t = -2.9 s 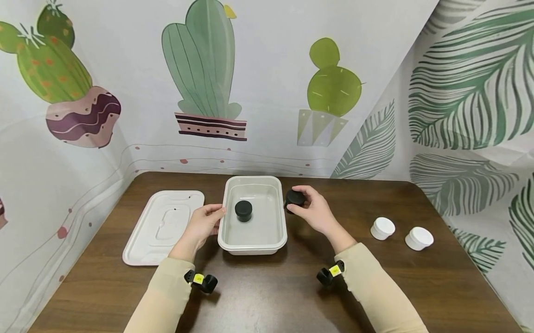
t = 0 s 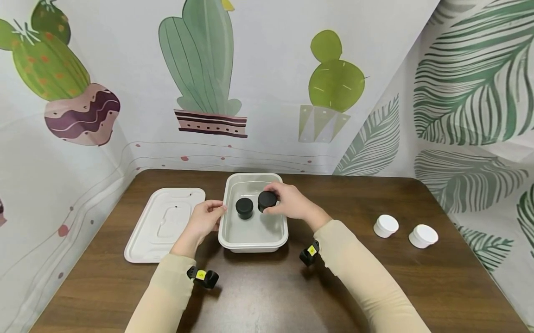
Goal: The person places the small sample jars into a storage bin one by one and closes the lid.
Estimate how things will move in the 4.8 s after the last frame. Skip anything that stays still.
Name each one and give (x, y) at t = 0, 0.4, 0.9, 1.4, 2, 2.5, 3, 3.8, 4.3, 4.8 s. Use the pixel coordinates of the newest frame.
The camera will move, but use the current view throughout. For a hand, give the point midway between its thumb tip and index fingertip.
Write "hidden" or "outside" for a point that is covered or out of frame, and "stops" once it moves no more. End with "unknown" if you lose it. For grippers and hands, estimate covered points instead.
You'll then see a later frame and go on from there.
small black jar: (267, 201) (263, 202) (261, 203) (260, 204) stops
right hand: (265, 203) (261, 204) (259, 203) (259, 205) (258, 207) (257, 210) (257, 207) (255, 205) (254, 197) (264, 197)

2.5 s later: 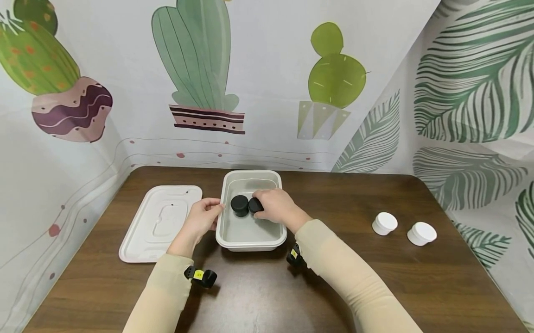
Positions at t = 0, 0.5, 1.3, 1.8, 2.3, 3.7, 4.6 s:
right hand: (255, 208) (255, 205) (253, 203) (252, 195) (262, 195) (318, 204) (353, 207)

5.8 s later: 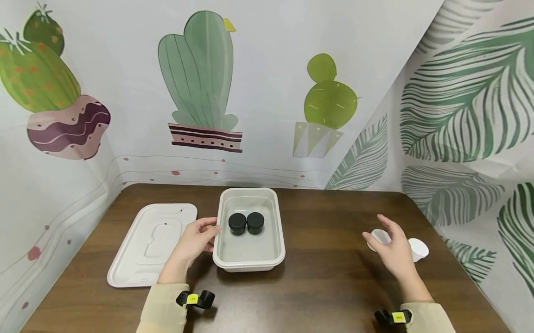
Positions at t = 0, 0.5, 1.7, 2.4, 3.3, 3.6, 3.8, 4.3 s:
right hand: (374, 225) (382, 226) (381, 233) stops

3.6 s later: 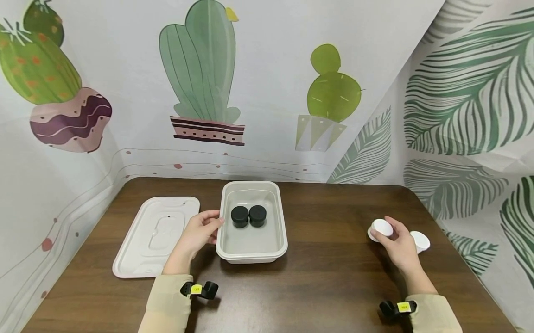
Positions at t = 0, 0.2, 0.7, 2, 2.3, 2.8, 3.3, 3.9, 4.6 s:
small white jar: (380, 229) (379, 230) (380, 230) (372, 226) (364, 223) (352, 222) (338, 222) (319, 218) (313, 222)
right hand: (382, 225) (382, 225) (382, 225) (374, 220) (366, 217) (352, 218) (338, 218) (318, 215) (311, 219)

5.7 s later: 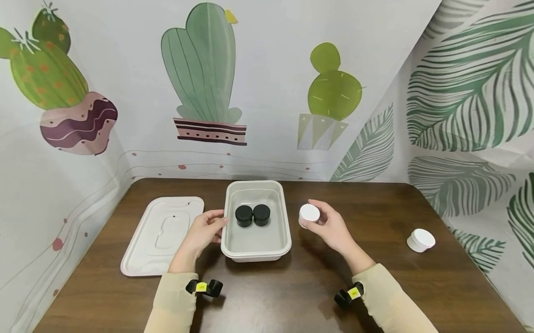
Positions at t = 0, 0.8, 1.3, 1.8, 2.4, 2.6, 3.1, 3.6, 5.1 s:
small white jar: (309, 216) (298, 214) (294, 211) (286, 211) (278, 212) (276, 213) (266, 214) (259, 216) (249, 220)
right hand: (307, 213) (296, 211) (290, 209) (283, 210) (275, 210) (273, 211) (264, 212) (256, 214) (246, 221)

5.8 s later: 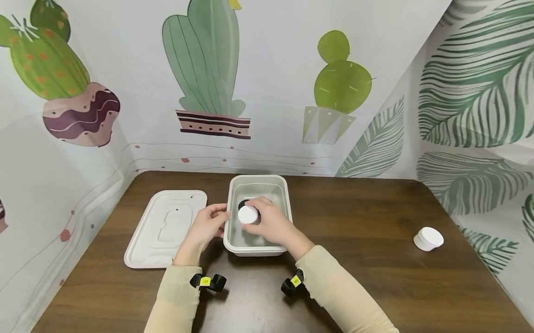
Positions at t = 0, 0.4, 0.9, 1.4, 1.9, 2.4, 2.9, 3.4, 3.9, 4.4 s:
small white jar: (248, 216) (247, 219) (245, 222) (246, 224) (245, 226) (246, 228) stops
right hand: (245, 216) (244, 218) (242, 222) (242, 224) (242, 227) (243, 229) (243, 231) (242, 231) (242, 228) (244, 220)

